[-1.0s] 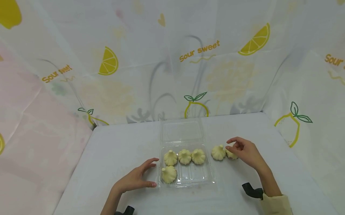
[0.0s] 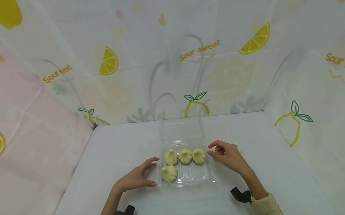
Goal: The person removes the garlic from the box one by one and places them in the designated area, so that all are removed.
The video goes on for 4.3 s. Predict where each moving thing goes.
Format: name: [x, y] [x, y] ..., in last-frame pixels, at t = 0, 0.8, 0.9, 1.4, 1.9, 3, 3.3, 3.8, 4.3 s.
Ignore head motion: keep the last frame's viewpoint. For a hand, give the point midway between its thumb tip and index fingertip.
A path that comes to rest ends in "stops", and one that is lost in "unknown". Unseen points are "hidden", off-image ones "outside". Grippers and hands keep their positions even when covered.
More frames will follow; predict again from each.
right hand: [205, 152] [192, 158] [190, 159] [183, 163] [176, 166] [163, 171] [161, 172] stops

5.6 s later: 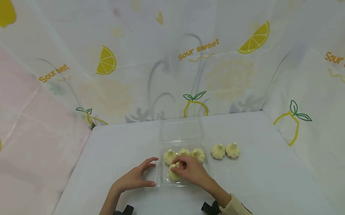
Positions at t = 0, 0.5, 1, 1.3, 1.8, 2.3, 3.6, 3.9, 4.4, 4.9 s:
white garlic bulb: [175, 173] [181, 169] [190, 160] [196, 157] [204, 150] [213, 148] [234, 139] [239, 139] [244, 139] [247, 142]
right hand: [168, 169] [174, 165] [186, 156] [191, 153] [201, 146] [209, 143] [234, 132] [239, 132] [244, 133] [246, 136]

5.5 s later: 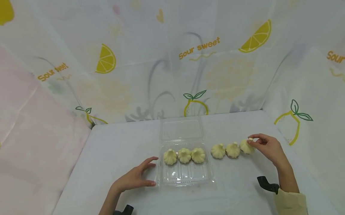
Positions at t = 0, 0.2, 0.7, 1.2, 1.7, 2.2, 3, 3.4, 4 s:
right hand: [245, 140] [245, 141] [246, 145] [244, 144] [237, 142] [229, 144] [215, 146] [207, 148] [197, 151]

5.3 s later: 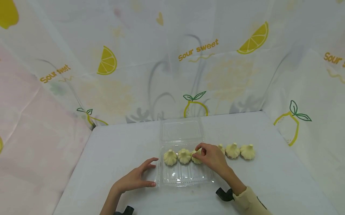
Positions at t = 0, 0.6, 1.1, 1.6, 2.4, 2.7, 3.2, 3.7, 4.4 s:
white garlic bulb: [198, 156] [197, 157] [198, 155] [200, 153] [206, 151] [210, 151] [216, 154] [220, 156] [221, 160]
right hand: [190, 155] [191, 154] [193, 153] [197, 149] [205, 148] [208, 148] [215, 150] [219, 152] [219, 156]

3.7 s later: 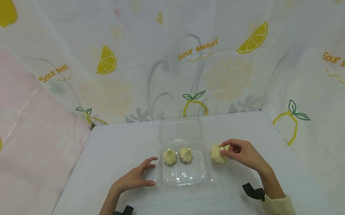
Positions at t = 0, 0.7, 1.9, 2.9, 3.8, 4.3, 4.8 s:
white garlic bulb: [219, 155] [220, 160] [221, 164] stops
right hand: [218, 151] [218, 155] [218, 160] [214, 155] [201, 153] [194, 151] [190, 151]

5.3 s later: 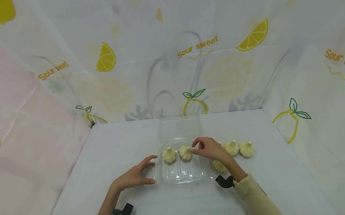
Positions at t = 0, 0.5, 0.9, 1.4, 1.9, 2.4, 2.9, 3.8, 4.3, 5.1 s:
white garlic bulb: [185, 153] [185, 153] [185, 153] [185, 153] [184, 154] [184, 154] [185, 155] [193, 152] [202, 149] [218, 149]
right hand: [188, 151] [187, 151] [186, 150] [184, 150] [181, 151] [180, 150] [182, 150] [193, 147] [202, 145] [219, 144]

